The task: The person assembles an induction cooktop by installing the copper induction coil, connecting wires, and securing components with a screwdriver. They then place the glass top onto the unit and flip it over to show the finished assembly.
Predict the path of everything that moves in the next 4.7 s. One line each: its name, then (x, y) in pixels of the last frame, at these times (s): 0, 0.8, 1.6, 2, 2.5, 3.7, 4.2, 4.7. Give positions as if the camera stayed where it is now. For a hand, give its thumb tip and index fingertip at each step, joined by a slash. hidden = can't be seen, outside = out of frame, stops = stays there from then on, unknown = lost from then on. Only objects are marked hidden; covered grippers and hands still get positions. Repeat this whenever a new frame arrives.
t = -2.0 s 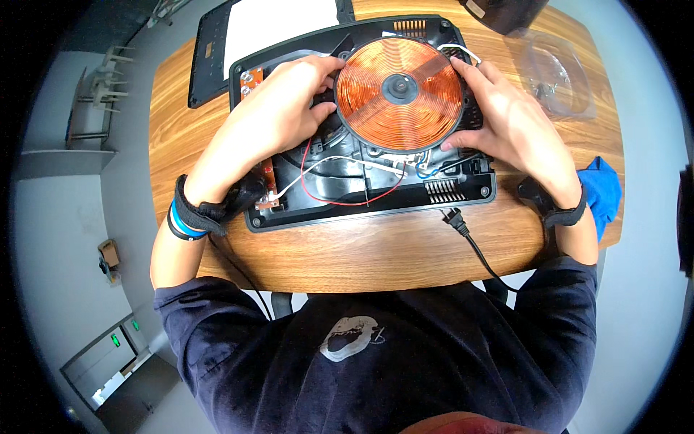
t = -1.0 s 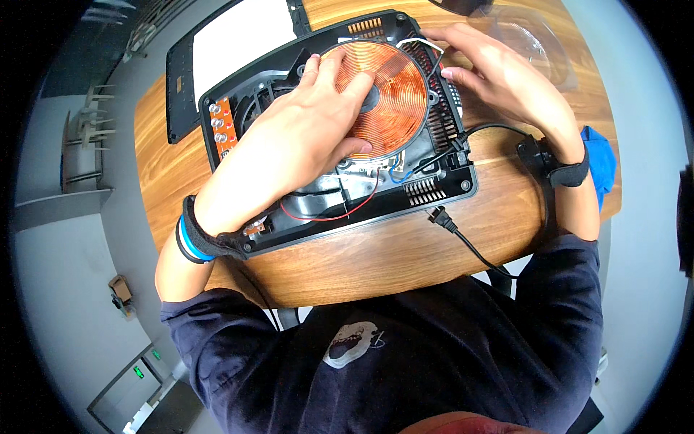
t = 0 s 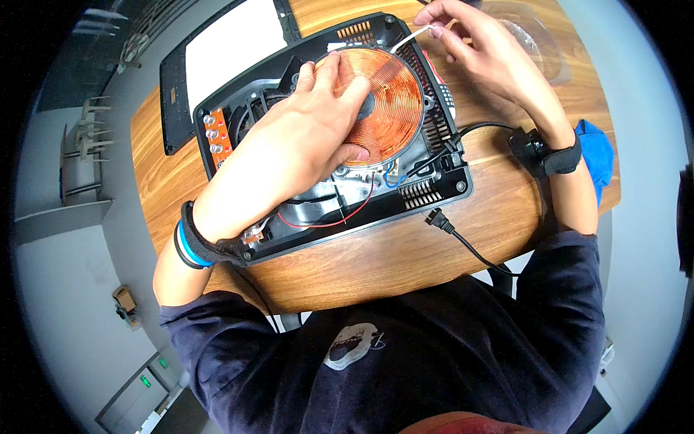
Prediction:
copper induction coil: (365, 105) (361, 107) (364, 105) (361, 105) (358, 104) (406, 78) stops
left hand: (356, 147)/(362, 80) (314, 185)/(330, 93) (307, 150)/(332, 75) (305, 146)/(319, 78) (309, 113)/(299, 68) (334, 157)/(355, 139) (342, 157)/(338, 153) (340, 160)/(351, 153)
right hand: (434, 34)/(427, 29) (393, 73)/(391, 49) (348, 58)/(346, 41) (335, 70)/(331, 43) (355, 50)/(372, 47) (390, 11)/(392, 32) stops

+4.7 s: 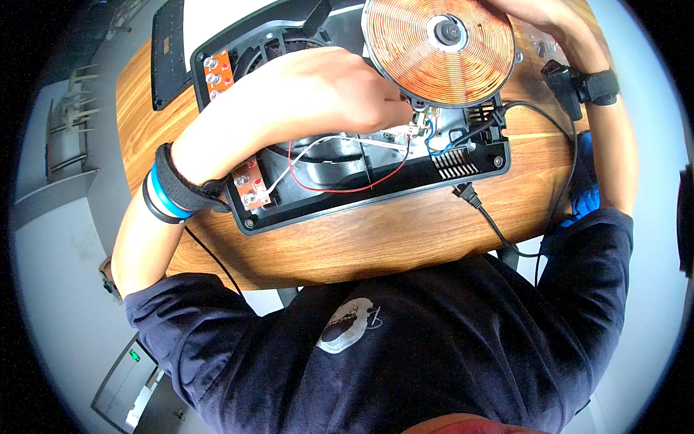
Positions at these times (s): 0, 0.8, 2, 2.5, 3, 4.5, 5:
copper induction coil: (440, 39) (419, 35) (422, 41) stops
left hand: (367, 117)/(381, 110) (350, 125)/(375, 114) (372, 132)/(390, 124) (377, 137)/(389, 127) (381, 141)/(382, 131) (349, 174)/(379, 144) (344, 179)/(380, 148)
right hand: outside outside outside outside outside (552, 51)/(553, 46) (564, 45)/(564, 42)

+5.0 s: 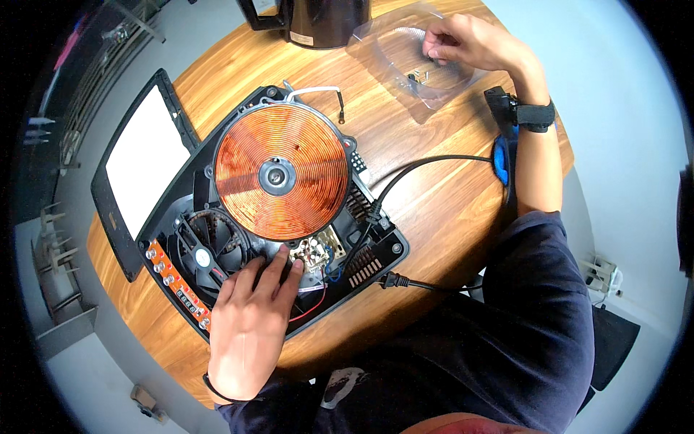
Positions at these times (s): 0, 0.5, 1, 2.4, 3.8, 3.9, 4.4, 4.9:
small metal screw: hidden hidden hidden hidden hidden hidden (286, 246) (284, 263)
left hand: (278, 300)/(295, 264) (277, 304)/(296, 266) (272, 306)/(295, 267) (271, 306)/(294, 266) (274, 295)/(292, 256) (275, 282)/(284, 244) (279, 244)/(273, 231) (275, 261)/(265, 261)
right hand: (433, 52)/(433, 48) (420, 85)/(407, 67) (408, 99)/(393, 81) (392, 84)/(400, 72) (386, 99)/(381, 90) (364, 133)/(359, 120) (302, 254)/(287, 239) (295, 265)/(290, 242)

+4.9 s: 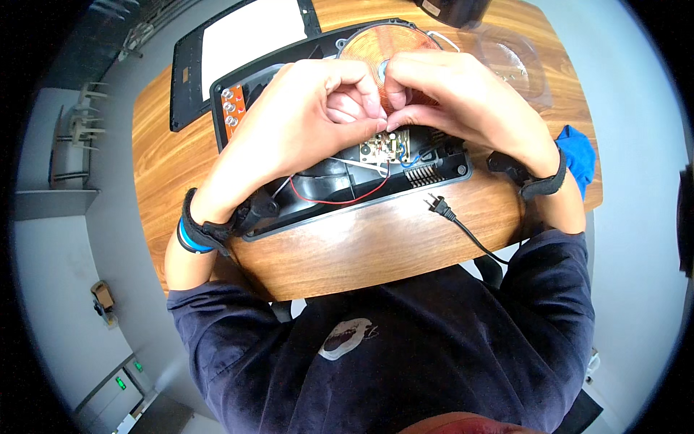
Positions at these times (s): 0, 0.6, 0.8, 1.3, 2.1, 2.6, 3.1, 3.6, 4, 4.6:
copper induction coil: (387, 54) (391, 75) stops
stars-and-stripes screwdriver: hidden hidden hidden hidden (505, 47) (515, 69) (445, 94) (450, 92) (444, 92) (443, 91)
small metal screw: (385, 119) hidden hidden hidden (341, 100) (345, 99) (362, 100) (363, 97) (359, 97) (355, 98)
left hand: (372, 122)/(365, 115) (353, 150)/(353, 142) (357, 157)/(358, 149) (355, 144)/(358, 137) (329, 107)/(330, 96) (335, 106)/(328, 98) (357, 105)/(342, 101) stops
right hand: (398, 120)/(409, 96) (456, 96)/(444, 67) (452, 102)/(436, 61) (451, 90)/(439, 58) (516, 57)/(523, 47) (531, 86)/(528, 63) (475, 106)/(457, 79) (478, 104)/(459, 77) (470, 104)/(454, 75) (469, 102)/(454, 76)

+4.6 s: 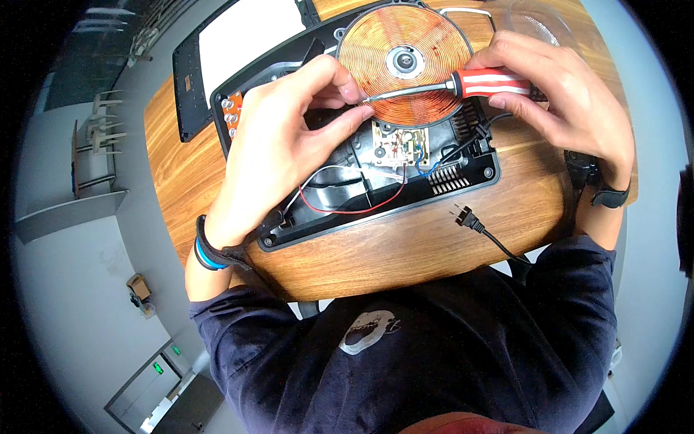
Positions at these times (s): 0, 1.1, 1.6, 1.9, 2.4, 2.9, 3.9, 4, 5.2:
copper induction coil: (404, 63) (404, 63) (408, 65) (408, 65) (406, 65) (409, 64) (383, 51) (374, 53) (386, 71)
stars-and-stripes screwdriver: (468, 84) (501, 57) (553, 90) (508, 125) (454, 143) (449, 146) (397, 127) (394, 123) (372, 169)
left hand: (362, 112)/(345, 104) (370, 151)/(385, 142) (381, 150)/(390, 129) (383, 151)/(390, 129) (386, 143)/(398, 129) (385, 143)/(397, 130) (393, 141)/(421, 118) (394, 141)/(420, 116) (354, 205)/(378, 161)
right hand: (500, 99)/(481, 66) (526, 74)/(514, 41) (572, 110)/(560, 73) (540, 147)/(522, 105) (492, 151)/(473, 119) (488, 148)/(463, 121) (415, 172)/(406, 147) (417, 171)/(407, 144) (425, 184)/(365, 144)

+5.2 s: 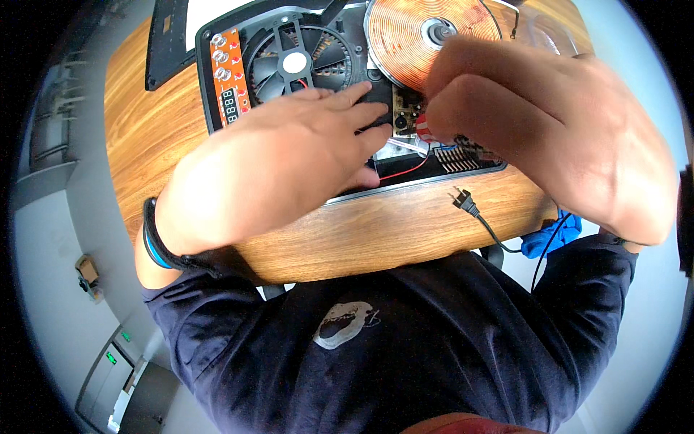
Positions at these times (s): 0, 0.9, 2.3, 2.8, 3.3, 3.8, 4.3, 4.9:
stars-and-stripes screwdriver: (427, 126) (432, 111) (438, 122) (429, 117) (430, 114) (473, 112) (519, 113) (498, 132)
left hand: (357, 172)/(390, 128) (367, 217)/(386, 139) (357, 201)/(376, 135) (356, 200)/(378, 137) (357, 194)/(376, 138) (352, 198)/(378, 140) (344, 195)/(375, 141) (343, 197)/(378, 140)
right hand: (474, 153)/(439, 94) (491, 133)/(482, 65) (482, 159)/(468, 78) (478, 134)/(450, 82) (495, 127)/(465, 85) (540, 138)/(525, 78) (560, 135)/(555, 94) (545, 155)/(540, 136)

